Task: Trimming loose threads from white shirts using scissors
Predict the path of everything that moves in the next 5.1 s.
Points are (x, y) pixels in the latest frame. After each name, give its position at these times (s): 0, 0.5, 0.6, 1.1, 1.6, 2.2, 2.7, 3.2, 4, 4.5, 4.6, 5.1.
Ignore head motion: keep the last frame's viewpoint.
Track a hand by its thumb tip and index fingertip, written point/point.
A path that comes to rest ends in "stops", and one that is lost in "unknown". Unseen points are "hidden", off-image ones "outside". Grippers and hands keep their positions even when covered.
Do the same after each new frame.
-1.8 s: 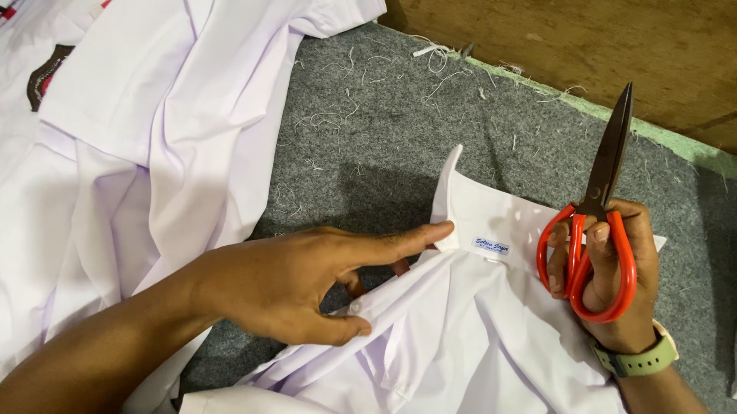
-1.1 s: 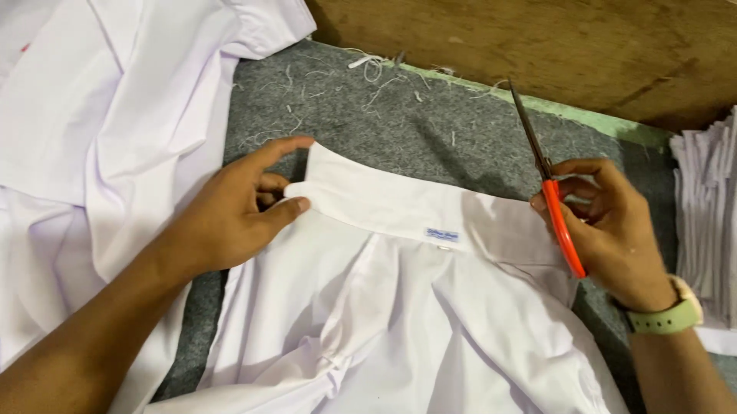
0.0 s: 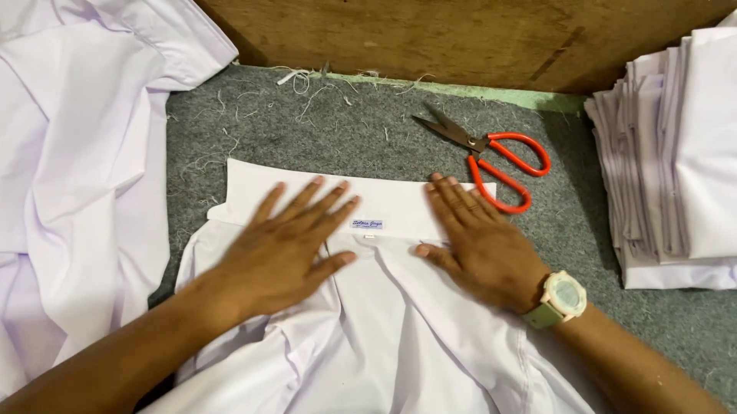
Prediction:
white shirt with blue collar label: (368, 339) (377, 345) (381, 342) (377, 338) (376, 339) (375, 327) (370, 329) (375, 326) (376, 361) (376, 367) (376, 364) (371, 368)
left hand: (354, 255)/(360, 197) (317, 241)/(299, 175) (350, 239)/(340, 168) (368, 239)/(371, 182) (368, 239)/(368, 186) (367, 239)/(367, 185) (367, 239)/(367, 185) (368, 241)/(369, 184) (360, 243)/(364, 191) outside outside/(210, 401) outside/(216, 402)
right hand: (417, 250)/(428, 186) (479, 200)/(470, 187) (482, 191)/(479, 174) (396, 242)/(394, 187) (392, 243)/(383, 202) (393, 242)/(384, 202) (393, 241)/(384, 200) (393, 242)/(383, 201) (395, 247)/(386, 201) outside/(466, 413) outside outside

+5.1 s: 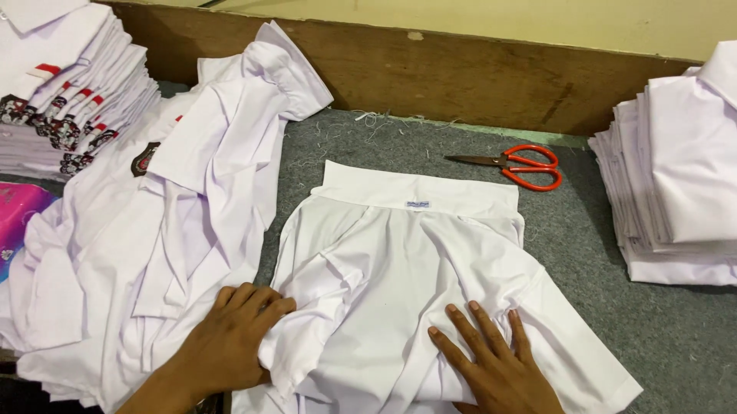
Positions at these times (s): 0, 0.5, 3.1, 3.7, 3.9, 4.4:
white shirt with blue collar label: (405, 308) (398, 312) (405, 293) (409, 291) (409, 295) (403, 292)
left hand: (284, 364)/(293, 309) (289, 380)/(298, 311) outside/(417, 400) outside/(414, 404) outside/(416, 402) outside
right hand: (460, 409)/(433, 333) (454, 406)/(438, 337) outside outside/(554, 413) outside (519, 406)/(548, 412)

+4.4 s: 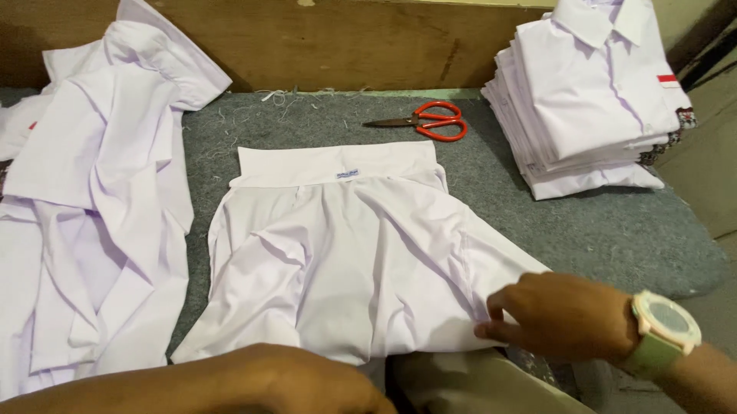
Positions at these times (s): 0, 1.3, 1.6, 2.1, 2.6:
left hand: outside (387, 213)/(397, 190) (368, 133)/(374, 132) (314, 62)/(318, 58) (267, 75)/(266, 71)
right hand: (475, 329)/(499, 327) (450, 221)/(438, 176) (403, 110)/(410, 95) (369, 77)/(362, 82) (367, 62)/(363, 62)

